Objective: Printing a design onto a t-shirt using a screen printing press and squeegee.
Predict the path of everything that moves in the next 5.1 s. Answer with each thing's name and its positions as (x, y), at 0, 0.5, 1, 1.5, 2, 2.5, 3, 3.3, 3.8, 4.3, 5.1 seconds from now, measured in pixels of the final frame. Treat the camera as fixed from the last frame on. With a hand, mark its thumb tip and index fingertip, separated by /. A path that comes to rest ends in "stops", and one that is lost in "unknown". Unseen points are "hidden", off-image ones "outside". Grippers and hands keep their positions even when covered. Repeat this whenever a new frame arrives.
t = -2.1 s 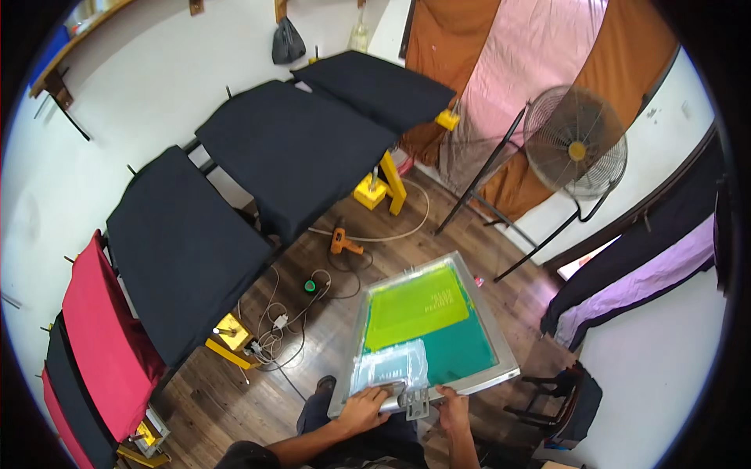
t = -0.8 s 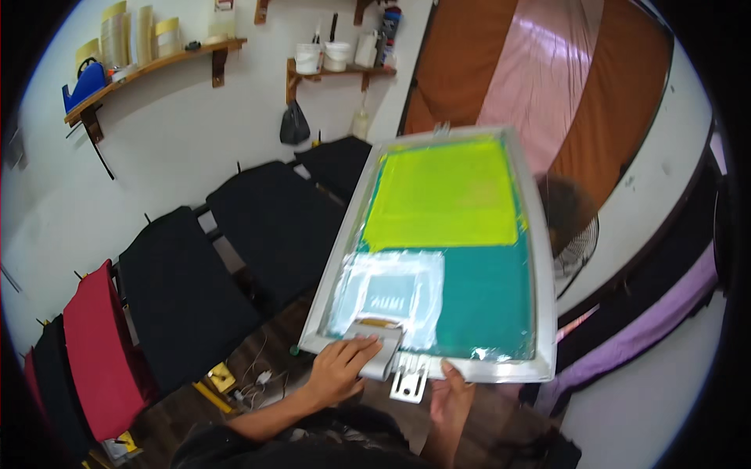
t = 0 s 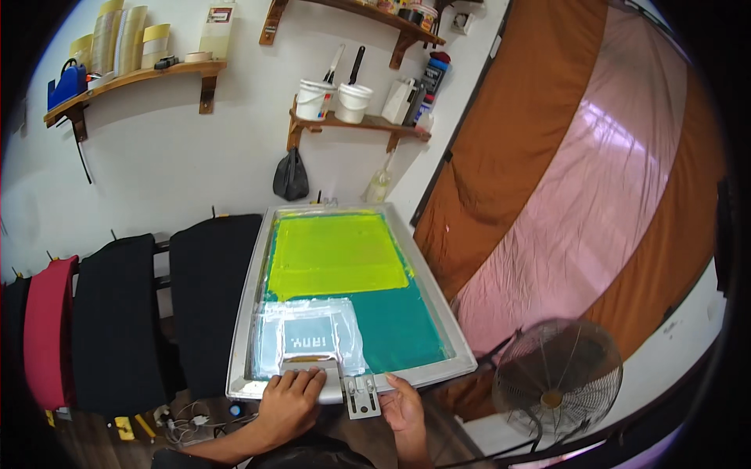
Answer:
aluminium printing screen with green mesh: (341, 294) (354, 262) (355, 261) (358, 271) stops
metal-handled squeegee: (311, 379) (360, 320) (379, 312) (382, 320) (381, 330) (378, 333) (381, 325) (376, 320) (363, 299) (353, 305) (362, 288)
left hand: (310, 403)/(322, 376) (360, 340)/(366, 315) (382, 328)/(386, 306) (386, 337)/(388, 315) (383, 347)/(386, 324) (379, 350)/(383, 328) (383, 343)/(380, 320) (368, 327)/(369, 323) (355, 313)/(349, 309) (346, 315)/(344, 309) (356, 298)/(354, 295)
right hand: (391, 377)/(382, 367) (414, 312)/(403, 310) (419, 304)/(407, 305) (418, 312)/(405, 314) (415, 318)/(408, 315) (414, 323)/(410, 336) (396, 331)/(385, 313) (391, 318)/(381, 315) (379, 299)/(368, 299) (368, 303)/(356, 301) (378, 288)/(366, 287)

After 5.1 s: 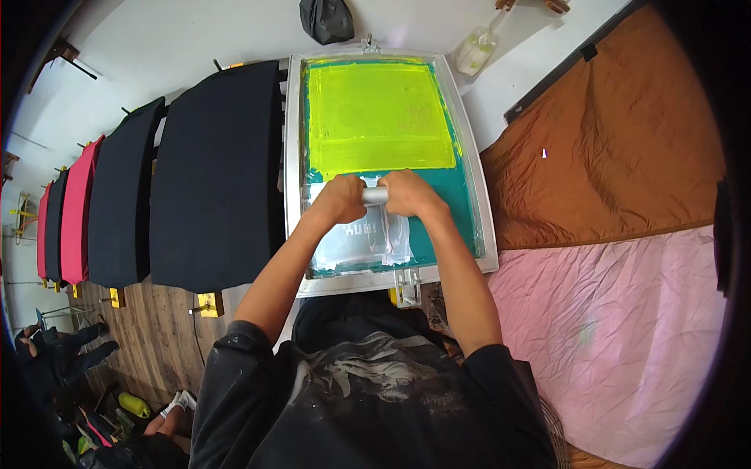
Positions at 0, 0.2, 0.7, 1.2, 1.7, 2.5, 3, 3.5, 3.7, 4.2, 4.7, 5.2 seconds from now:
metal-handled squeegee: (373, 195) (376, 222) (360, 223) (345, 244) (366, 251) (364, 240) (358, 204) (365, 254) (362, 214) (370, 241) (377, 265) (374, 253)
left hand: (356, 207)/(358, 200) (355, 232)/(362, 225) (349, 233)/(367, 215) (326, 257)/(341, 233) (365, 267)/(369, 243) (343, 250)/(356, 234) (338, 214)/(351, 202) (341, 265)/(354, 250) (340, 223)/(351, 210) (348, 250)/(360, 236) (355, 277)/(364, 257) (352, 264)/(361, 249)
right hand: (396, 202)/(381, 193) (397, 230)/(387, 220) (387, 235)/(382, 222) (363, 259)/(354, 237) (390, 268)/(376, 240) (387, 248)/(376, 233) (382, 208)/(371, 197) (390, 258)/(375, 247) (385, 222)/(372, 210) (390, 246)/(378, 232) (400, 273)/(382, 253) (394, 257)/(381, 243)

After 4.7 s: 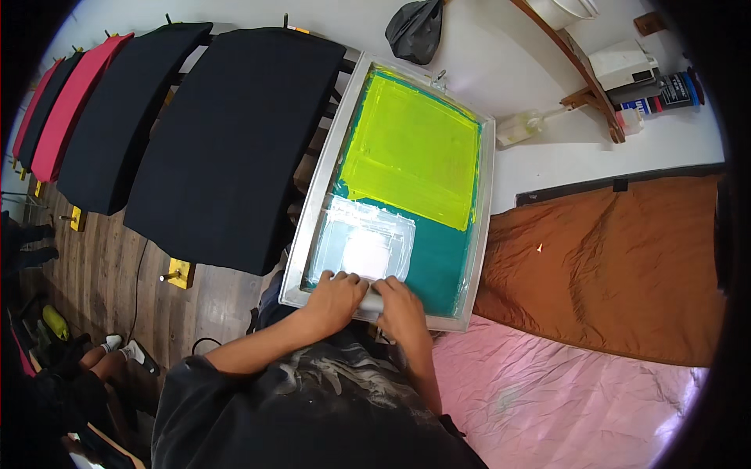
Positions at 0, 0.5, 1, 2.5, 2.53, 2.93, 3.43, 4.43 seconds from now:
metal-handled squeegee: (368, 297) (370, 285) (372, 263) (367, 267) (366, 268) (365, 273) (365, 275) (361, 280)
left hand: (345, 301)/(359, 285) (346, 288)/(359, 277) (350, 262)/(365, 254) (342, 270)/(365, 255) (342, 274)/(364, 258) (342, 276)/(364, 261) (342, 280)/(364, 263) (337, 288)/(362, 269)
right hand: (386, 311)/(377, 287) (387, 295)/(380, 278) (392, 274)/(384, 256) (384, 283)/(379, 261) (383, 286)/(378, 263) (381, 286)/(378, 268) (382, 293)/(377, 268) (377, 299)/(375, 271)

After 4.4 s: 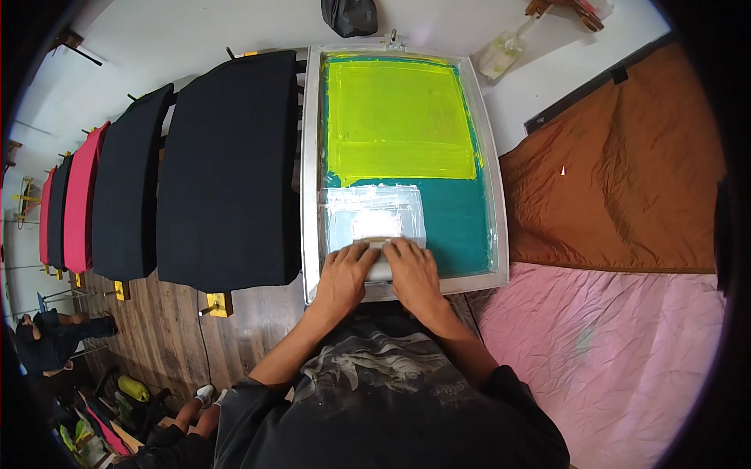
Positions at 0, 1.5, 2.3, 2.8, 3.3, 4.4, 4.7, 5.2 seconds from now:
metal-handled squeegee: (378, 261) (380, 282) (379, 285) (375, 218) (381, 283) (379, 216) (382, 278) (381, 239)
left hand: (357, 276)/(376, 251) (360, 298)/(379, 270) (358, 300)/(378, 270) (351, 225)/(367, 211) (359, 288)/(373, 267) (358, 223)/(369, 214) (363, 280)/(374, 268) (361, 244)/(374, 231)
right hand: (401, 275)/(388, 249) (403, 296)/(391, 268) (400, 295)/(389, 273) (399, 223)/(385, 211) (404, 283)/(391, 267) (402, 222)/(389, 210) (406, 279)/(389, 262) (403, 241)/(388, 229)

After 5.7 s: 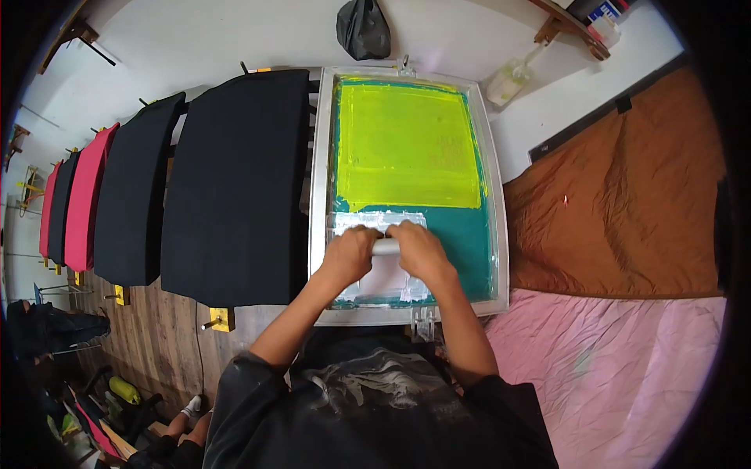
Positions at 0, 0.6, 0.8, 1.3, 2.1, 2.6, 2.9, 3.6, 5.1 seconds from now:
metal-handled squeegee: (384, 245) (381, 259) (380, 259) (382, 254) (381, 239) (382, 295) (381, 246) (379, 254) (383, 251)
left hand: (364, 255)/(377, 244) (361, 266)/(374, 255) (358, 264)/(374, 249) (360, 264)/(374, 252) (360, 251)/(370, 240) (361, 301)/(371, 287) (361, 252)/(371, 243) (359, 257)/(371, 246) (361, 259)/(375, 245)
right hand: (407, 255)/(392, 242) (403, 265)/(389, 253) (403, 264)/(389, 249) (403, 263)/(390, 248) (402, 251)/(391, 237) (405, 300)/(388, 282) (401, 255)/(389, 240) stops

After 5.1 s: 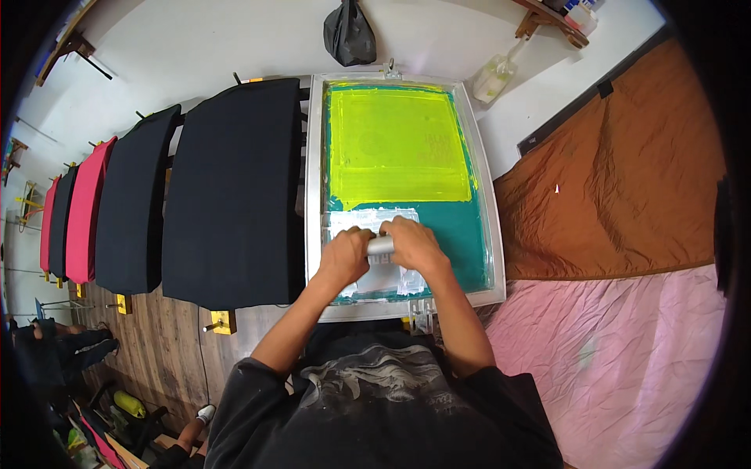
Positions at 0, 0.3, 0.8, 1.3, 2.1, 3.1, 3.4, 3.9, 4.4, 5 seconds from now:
metal-handled squeegee: (379, 245) (381, 291) (384, 269) (381, 245) (380, 254) (384, 298) (382, 235) (386, 298) (397, 253) (368, 249)
left hand: (358, 253)/(371, 239) (361, 296)/(375, 278) (362, 276)/(377, 259) (359, 253)/(372, 240) (358, 258)/(370, 245) (364, 302)/(376, 285) (361, 246)/(372, 236) (365, 305)/(377, 286) (377, 263)/(384, 252) (349, 257)/(359, 246)
right hand: (399, 251)/(387, 238) (405, 296)/(389, 276) (406, 277)/(392, 256) (402, 253)/(389, 238) (398, 259)/(387, 243) (408, 303)/(393, 283) (405, 247)/(392, 231) (411, 300)/(394, 281) (419, 261)/(406, 247) (391, 257)/(378, 242)

